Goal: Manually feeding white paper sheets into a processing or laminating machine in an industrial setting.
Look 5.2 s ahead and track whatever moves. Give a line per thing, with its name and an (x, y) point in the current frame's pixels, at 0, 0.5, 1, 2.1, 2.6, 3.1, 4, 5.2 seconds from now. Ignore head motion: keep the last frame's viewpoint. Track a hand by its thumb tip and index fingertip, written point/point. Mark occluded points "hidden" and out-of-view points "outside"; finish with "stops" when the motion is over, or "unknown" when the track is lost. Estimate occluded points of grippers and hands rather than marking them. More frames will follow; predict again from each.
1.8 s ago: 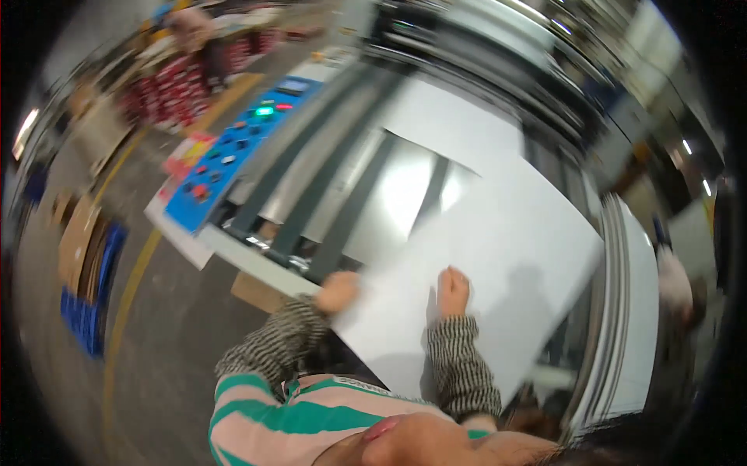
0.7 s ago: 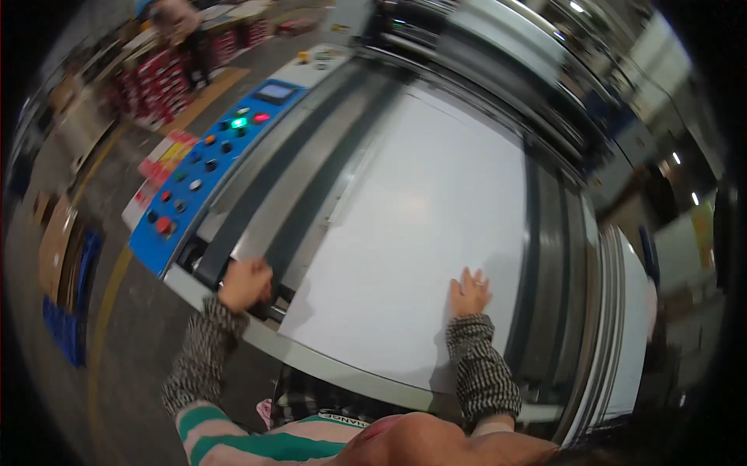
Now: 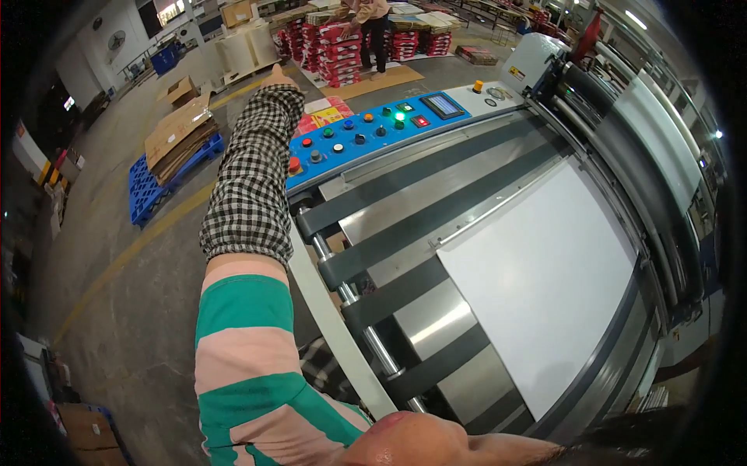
white paper sheet: hidden hidden (529, 465) (521, 287) (577, 319) (577, 319) (577, 319) hidden
white paper sheet: hidden hidden hidden hidden outside (622, 453) (478, 352) (557, 298)
left hand: (289, 86)/(279, 68) (416, 232)/(425, 224) (433, 422)/(444, 402) (394, 263)/(393, 254) (284, 93)/(267, 75) (415, 242)/(416, 236) (335, 331)/(344, 328) (423, 342)/(424, 336)
right hand: outside outside (464, 390)/(466, 395) (519, 329)/(536, 327) outside outside (464, 399)/(485, 395) outside

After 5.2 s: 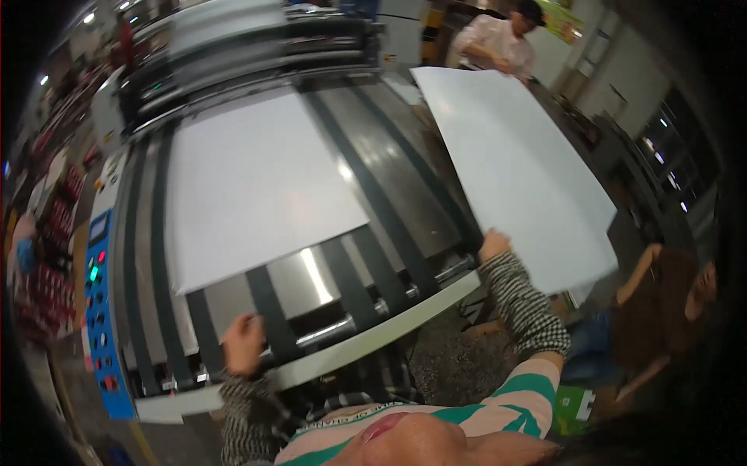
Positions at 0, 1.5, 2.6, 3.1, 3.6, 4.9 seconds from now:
white paper sheet: (519, 169) (181, 283) (158, 231) (158, 231) hidden hidden
white paper sheet: hidden (519, 153) (488, 120) (342, 295) (228, 324) (167, 218)
white paper sheet: hidden hidden hidden (548, 165) (548, 165) (493, 209)
left hand: (258, 322)/(258, 319) (108, 354)/(107, 359) (187, 309)/(183, 312) (276, 351)/(275, 346) (240, 397)/(241, 388) (340, 325)/(333, 317)
right hand: (487, 244)/(492, 237) (328, 290)/(339, 262) (524, 216)/(531, 212) (322, 282)/(324, 279) (340, 292)/(345, 268) (420, 257)/(422, 257)

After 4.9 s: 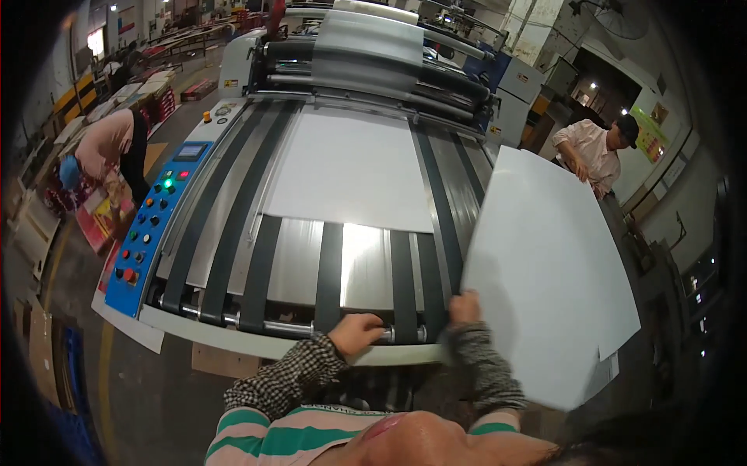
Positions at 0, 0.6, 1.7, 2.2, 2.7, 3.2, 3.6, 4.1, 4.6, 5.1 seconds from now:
white paper sheet: (543, 268) (340, 296) (364, 197) (333, 164) (333, 164) (333, 164) hidden hidden hidden hidden
white paper sheet: hidden (592, 248) (575, 233) (494, 274) (342, 285) (307, 264) (336, 200) (356, 166) stops
white paper sheet: hidden hidden hidden (591, 248) (591, 248) (591, 248) (591, 248) (580, 253) (439, 285) (342, 278)
left hand: (378, 330)/(373, 322) (257, 355)/(260, 347) (236, 283)/(233, 283) (379, 339)/(375, 330) (263, 340)/(268, 334) (248, 356)/(253, 351) (272, 281)/(267, 275) (320, 297)/(317, 293) (310, 335)/(315, 329) (252, 378)/(256, 369)
right hand: (462, 304)/(463, 305) (406, 319)/(416, 306) (561, 286)/(572, 280) (409, 299)/(411, 302) (403, 305)/(415, 291) (382, 305)/(395, 288) (393, 253)/(399, 240) (558, 317)/(561, 316) (378, 298)/(377, 295) (388, 321)/(400, 304)

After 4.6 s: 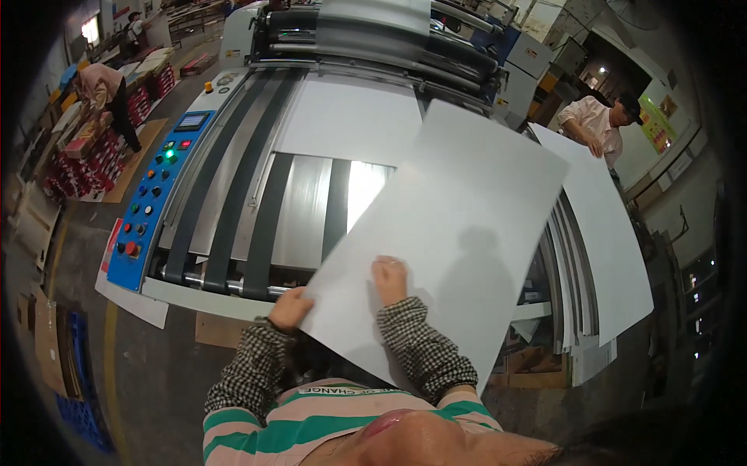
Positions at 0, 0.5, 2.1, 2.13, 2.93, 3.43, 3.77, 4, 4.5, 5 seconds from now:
white paper sheet: (444, 250) (346, 243) (344, 112) (344, 112) hidden hidden hidden hidden hidden hidden
white paper sheet: (607, 227) (607, 227) (369, 240) (364, 241) (328, 215) (355, 159) (351, 140) (351, 140) (351, 140) hidden
white paper sheet: hidden hidden (590, 223) (590, 223) (590, 223) (590, 223) (571, 227) (493, 250) (351, 246) (339, 222)
left hand: (313, 304)/(318, 297) (255, 350)/(259, 340) (275, 292)/(280, 287) (266, 291)/(271, 286) (248, 316)/(252, 312) (237, 259)/(237, 259) (304, 269)/(304, 266) (370, 304)/(369, 296) (263, 309)/(266, 301) (249, 315)/(252, 308)
right hand: (381, 265)/(380, 263) (391, 289)/(403, 272) (397, 261)/(404, 255) (404, 262)/(413, 253) (386, 268)/(398, 251) (520, 229)/(525, 226) (540, 287)/(544, 285) (413, 265)/(414, 263) (406, 279)/(415, 268) (389, 279)/(399, 262)

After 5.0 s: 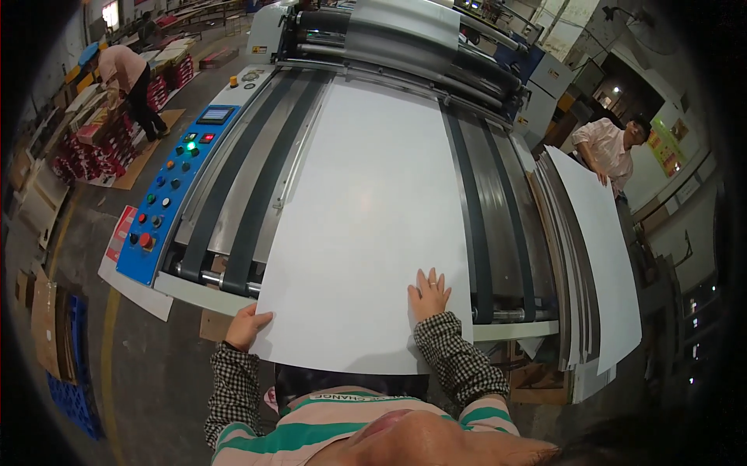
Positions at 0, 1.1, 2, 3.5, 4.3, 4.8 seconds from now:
white paper sheet: (371, 227) (375, 138) (375, 138) hidden hidden hidden
white paper sheet: (607, 250) (500, 263) (373, 236) (375, 127) hidden hidden
white paper sheet: hidden (610, 255) (610, 255) (468, 254) (370, 223) (389, 177)
left hand: (270, 313)/(273, 306) (376, 311)/(376, 305) (276, 329)/(281, 321) (343, 308)/(346, 303) (272, 310)/(275, 302) (238, 261)/(237, 261)
right hand: (411, 287)/(422, 271) (405, 265)/(401, 271) (415, 304)/(427, 288) (383, 279)/(383, 278) (416, 284)/(429, 269) (528, 252)/(532, 247)

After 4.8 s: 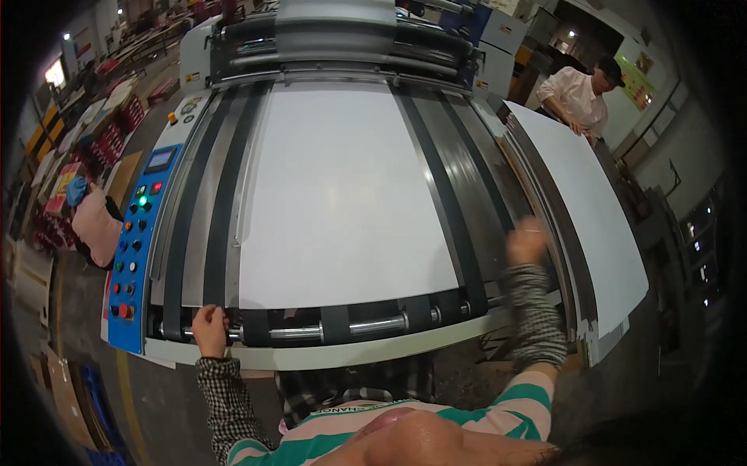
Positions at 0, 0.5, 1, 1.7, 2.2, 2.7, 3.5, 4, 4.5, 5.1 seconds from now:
white paper sheet: (338, 198) (311, 120) (311, 120) (311, 120) hidden hidden hidden hidden hidden hidden
white paper sheet: (589, 210) (540, 251) (365, 271) (333, 249) (339, 180) (339, 180) (339, 180) hidden hidden hidden
white paper sheet: hidden hidden (597, 214) (597, 214) (597, 214) (570, 218) (357, 267) (343, 224) (347, 180) (347, 180)
white paper sheet: hidden hidden hidden hidden hidden hidden (599, 211) (599, 211) (574, 206) (537, 199)
left hand: (217, 308)/(217, 307) (388, 327)/(381, 315) (279, 330)/(281, 323) (256, 349)/(260, 342) (273, 284)/(269, 280) (482, 346)/(483, 322) (274, 346)/(277, 335) (264, 333)/(268, 327) (232, 296)/(228, 294) (391, 318)/(388, 309)
right hand: (518, 231)/(521, 225) (438, 288)/(443, 284) (419, 277)/(427, 267) (393, 279)/(403, 259) (463, 216)/(464, 211) (544, 291)/(556, 278) (400, 285)/(408, 271) (397, 261)/(406, 243) (428, 219)/(425, 213) (457, 267)/(459, 265)

